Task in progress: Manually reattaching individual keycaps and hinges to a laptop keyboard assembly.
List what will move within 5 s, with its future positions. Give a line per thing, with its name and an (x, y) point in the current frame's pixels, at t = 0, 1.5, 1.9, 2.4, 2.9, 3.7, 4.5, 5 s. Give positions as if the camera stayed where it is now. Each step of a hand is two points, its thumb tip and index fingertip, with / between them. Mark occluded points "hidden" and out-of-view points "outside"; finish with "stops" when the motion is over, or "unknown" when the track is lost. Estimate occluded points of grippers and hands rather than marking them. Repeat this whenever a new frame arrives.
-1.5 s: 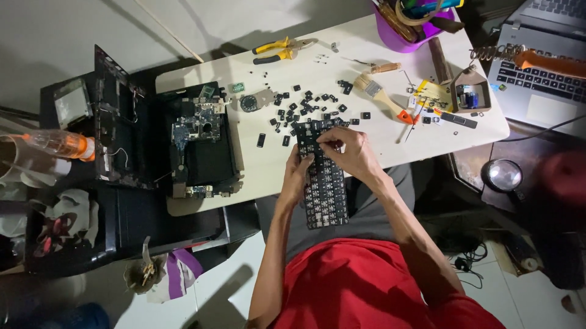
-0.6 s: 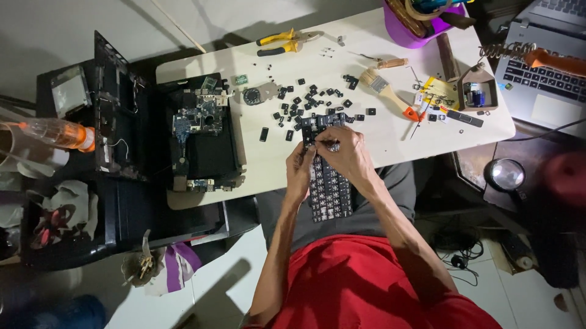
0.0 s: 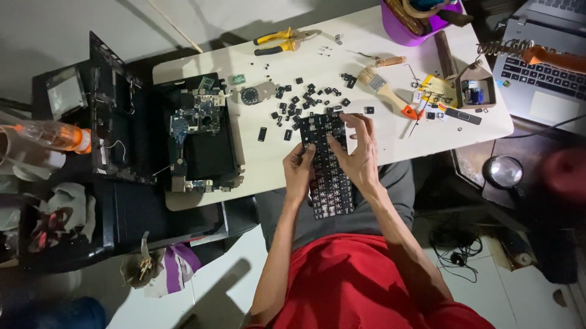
left hand: (309, 148)/(315, 146) (314, 152)/(314, 167) (312, 148)/(320, 154) (315, 146)/(318, 153) (314, 146)/(319, 154) (312, 146)/(316, 150) stops
right hand: (330, 137)/(342, 115) (332, 148)/(342, 131) (323, 145)/(348, 123) (327, 150)/(341, 122) (332, 151)/(339, 129) (320, 146)/(345, 119) (321, 146)/(319, 133) (320, 144)/(322, 139)

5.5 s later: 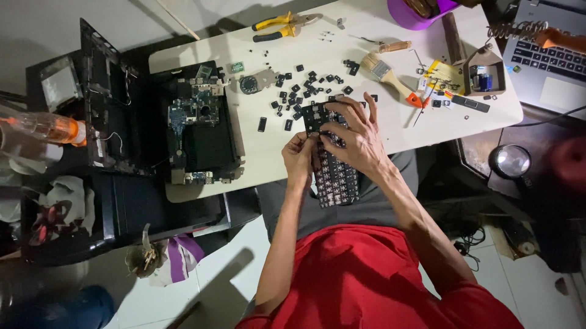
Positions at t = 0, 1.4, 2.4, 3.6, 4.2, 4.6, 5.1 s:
left hand: (314, 133)/(317, 138) (317, 139)/(318, 142) (320, 140)/(318, 142) (309, 139)/(309, 148) (303, 166)/(307, 164) (288, 173)/(291, 181) (283, 170)/(283, 161)
right hand: (321, 134)/(324, 130) (327, 136)/(337, 119) (337, 138)/(344, 123) (326, 127)/(324, 102) (314, 145)/(297, 129) (313, 143)/(295, 127) (314, 145)/(302, 132)

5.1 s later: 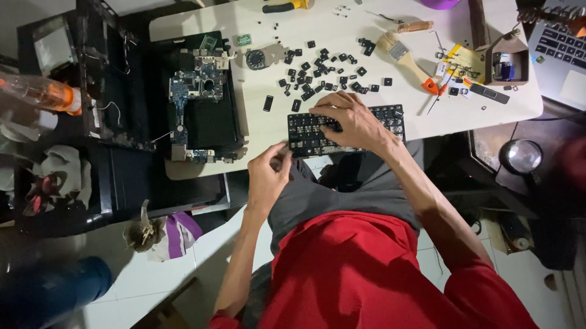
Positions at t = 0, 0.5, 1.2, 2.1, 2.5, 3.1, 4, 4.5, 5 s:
left hand: (289, 153)/(289, 144) (303, 145)/(305, 140) (305, 152)/(309, 147) (305, 153)/(308, 145) (305, 155)/(310, 147) (307, 159)/(312, 145) (312, 161)/(311, 146) (313, 162)/(313, 138) (311, 160)/(314, 145)
right hand: (323, 128)/(312, 114) (314, 146)/(316, 140) (314, 144)/(322, 142) (318, 144)/(321, 139) (318, 143)/(324, 143) (315, 152)/(320, 148) (318, 151)/(321, 151) (332, 153)/(332, 148) (334, 156)/(334, 153)

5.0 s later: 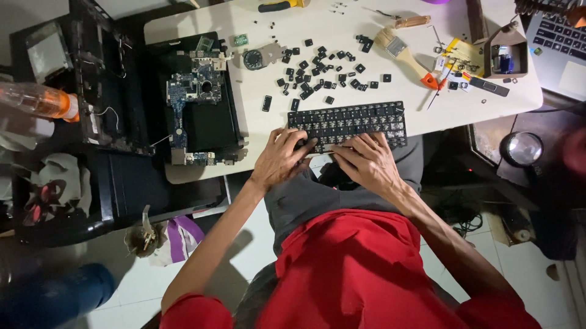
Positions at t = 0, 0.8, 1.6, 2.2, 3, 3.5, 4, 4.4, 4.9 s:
left hand: (311, 158)/(313, 143) (304, 140)/(293, 115) (278, 129)/(284, 126) (275, 127)/(279, 126) stops
right hand: (334, 154)/(334, 150) (365, 148)/(367, 143) (393, 123)/(394, 129) (396, 116)/(396, 122) (396, 117)/(395, 125) (397, 116)/(398, 125) (394, 117)/(395, 126) stops

